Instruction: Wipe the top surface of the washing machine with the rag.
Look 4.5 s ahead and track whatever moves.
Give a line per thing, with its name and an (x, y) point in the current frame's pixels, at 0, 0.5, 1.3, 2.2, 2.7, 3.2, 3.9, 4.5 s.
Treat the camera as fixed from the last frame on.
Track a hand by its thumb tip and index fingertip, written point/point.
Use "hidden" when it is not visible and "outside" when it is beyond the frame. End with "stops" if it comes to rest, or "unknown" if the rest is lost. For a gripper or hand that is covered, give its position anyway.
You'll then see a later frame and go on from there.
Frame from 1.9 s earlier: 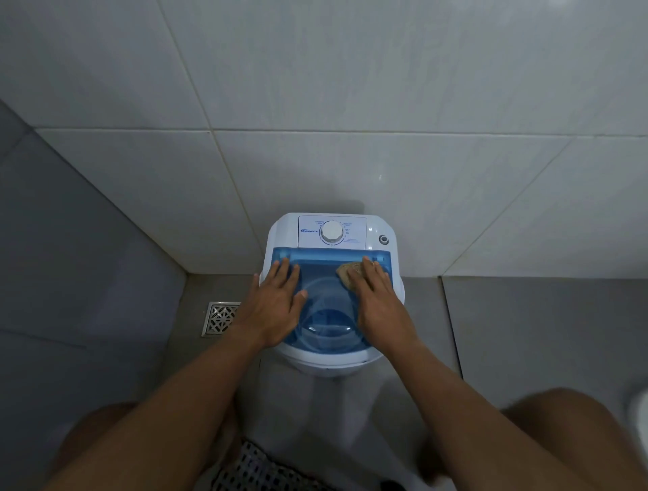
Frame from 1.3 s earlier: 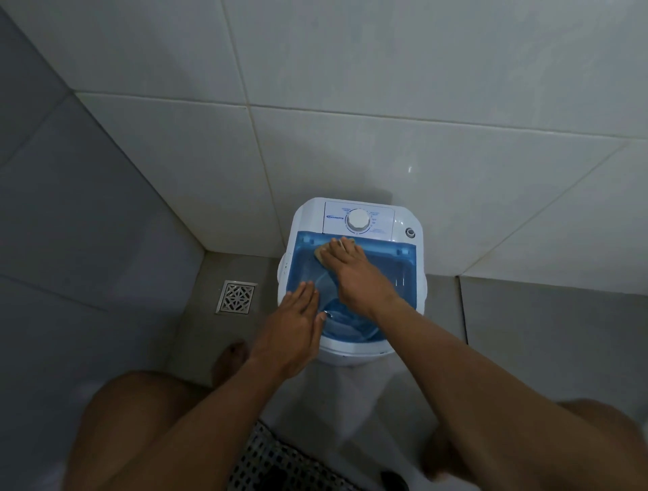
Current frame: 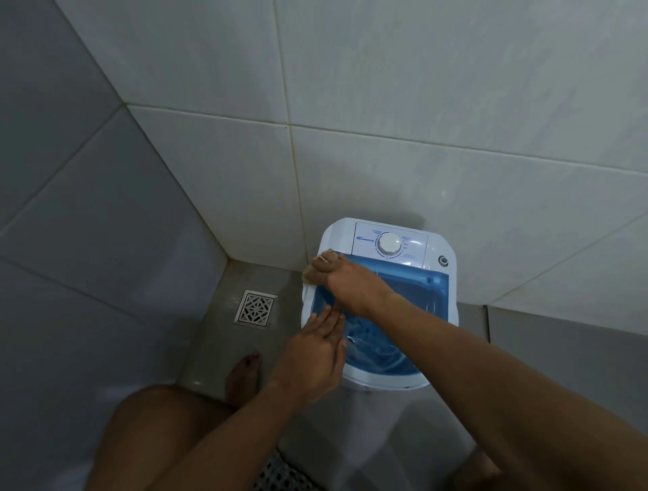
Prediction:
brown frayed rag: (310, 274) (356, 274) (419, 330) hidden hidden hidden (426, 311) (359, 266)
left hand: (344, 337)/(343, 309) (346, 324)/(347, 312) (373, 296)/(363, 270) (391, 286)/(362, 273) (387, 281)/(366, 290) (376, 288)/(360, 271) (370, 289)/(366, 266) (336, 292)/(340, 287)
right hand: (329, 289)/(304, 268) (379, 302)/(357, 263) (436, 372)/(427, 325) unknown

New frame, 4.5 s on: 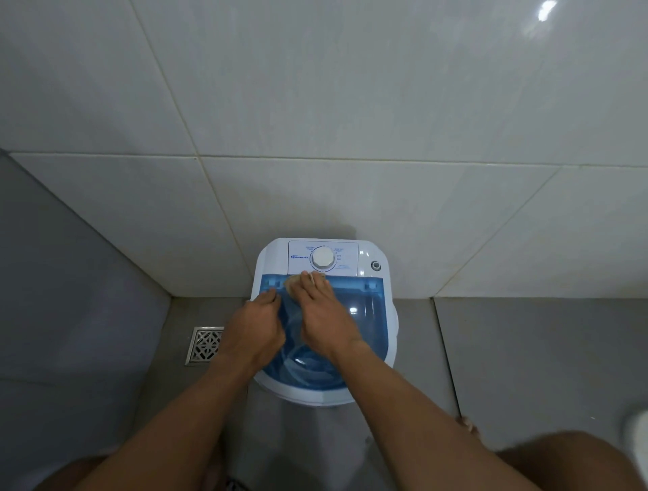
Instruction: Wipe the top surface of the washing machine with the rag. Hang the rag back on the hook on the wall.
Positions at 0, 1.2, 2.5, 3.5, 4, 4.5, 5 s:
brown frayed rag: (294, 285) (315, 311) (342, 354) (355, 315) (393, 265) hidden hidden
left hand: (274, 317)/(279, 310) (270, 318)/(277, 298) (281, 315)/(279, 303) (348, 256)/(336, 261) (423, 86)/(392, 78) unknown
right hand: (306, 318)/(294, 273) (336, 350)/(318, 304) (370, 399)/(341, 344) (365, 287)/(360, 271) (438, 178)/(417, 143) unknown

